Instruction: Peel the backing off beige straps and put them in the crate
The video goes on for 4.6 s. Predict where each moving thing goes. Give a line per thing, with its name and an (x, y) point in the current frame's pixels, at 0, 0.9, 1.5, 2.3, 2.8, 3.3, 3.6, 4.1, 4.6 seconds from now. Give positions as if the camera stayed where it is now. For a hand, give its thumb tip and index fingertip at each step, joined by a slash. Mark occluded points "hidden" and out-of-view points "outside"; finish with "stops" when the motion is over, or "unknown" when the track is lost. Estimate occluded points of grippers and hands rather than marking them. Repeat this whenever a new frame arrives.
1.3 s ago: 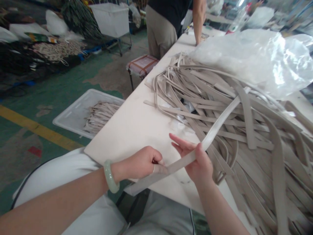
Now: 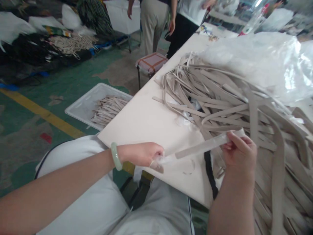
beige strap: (215, 142) (187, 149) (185, 148) (181, 150) (182, 154) (177, 127) (190, 136) (229, 147) (191, 132)
clear plastic backing strip: (164, 161) (137, 181) (155, 164) (150, 166) (159, 171) (155, 155) (174, 133) (196, 145) (170, 140)
left hand: (167, 171)/(158, 164) (168, 166)/(160, 176) (170, 158)/(165, 168) (172, 157)/(168, 165) (181, 174)/(174, 176) (171, 136)/(169, 145) (178, 132)/(172, 139) (182, 147)/(171, 152) (168, 143)/(162, 148)
right hand: (228, 133)/(231, 137) (192, 139)/(180, 137) (195, 135)/(184, 133) (197, 132)/(185, 132) (202, 138)/(185, 141) unknown

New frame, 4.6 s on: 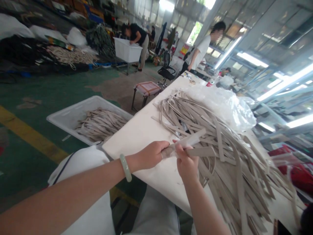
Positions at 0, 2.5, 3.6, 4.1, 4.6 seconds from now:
clear plastic backing strip: hidden hidden (180, 154) (172, 157) (163, 161)
right hand: (179, 144)/(176, 140) (137, 131)/(141, 128) (186, 154)/(183, 156) (182, 141)/(178, 134) (183, 143)/(180, 135)

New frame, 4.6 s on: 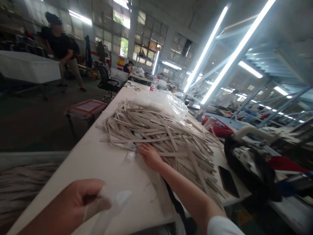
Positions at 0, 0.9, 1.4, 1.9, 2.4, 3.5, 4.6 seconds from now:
beige strap: hidden (173, 143) (157, 167) (146, 175) (139, 201) (155, 197) (145, 210)
clear plastic backing strip: (115, 202) (121, 199) (130, 204) (123, 209) outside outside outside
left hand: (113, 196)/(103, 204) (133, 194)/(124, 199) (135, 210)/(124, 210) (134, 205)/(125, 213) outside outside outside
right hand: (143, 155)/(138, 148) (178, 157)/(177, 157) (150, 180)/(150, 181) (127, 202)/(126, 199) (146, 172)/(138, 180) (127, 213)/(118, 220) (144, 194)/(134, 198)

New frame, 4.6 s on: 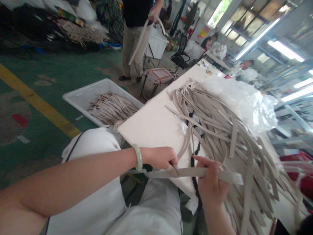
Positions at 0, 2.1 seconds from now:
beige strap: (201, 172) (210, 166)
clear plastic backing strip: (154, 174) (158, 167)
left hand: (173, 175)/(174, 175) (175, 168)/(172, 169)
right hand: (211, 163)/(192, 159) (218, 153)/(200, 158)

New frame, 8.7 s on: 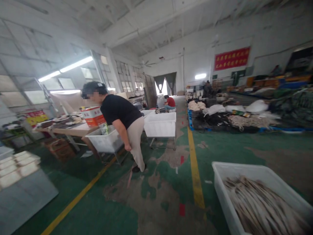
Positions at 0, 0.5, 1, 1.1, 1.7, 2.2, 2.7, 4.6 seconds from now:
beige strap: hidden hidden outside outside (294, 230) hidden hidden hidden
clear plastic backing strip: hidden hidden outside outside (265, 208) hidden hidden hidden

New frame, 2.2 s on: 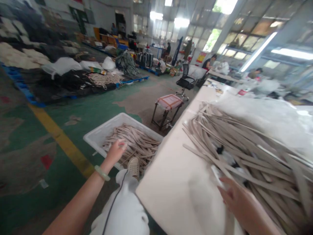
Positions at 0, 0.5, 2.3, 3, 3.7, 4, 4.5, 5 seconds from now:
beige strap: hidden (306, 233) (306, 233) (306, 233) outside outside outside outside
clear plastic backing strip: hidden (226, 183) outside (225, 225) outside outside outside outside
left hand: (127, 143)/(127, 140) (220, 191)/(223, 185) outside (235, 220)/(215, 222) outside outside (237, 231)/outside outside
right hand: (219, 188)/(217, 183) outside outside outside outside outside outside outside

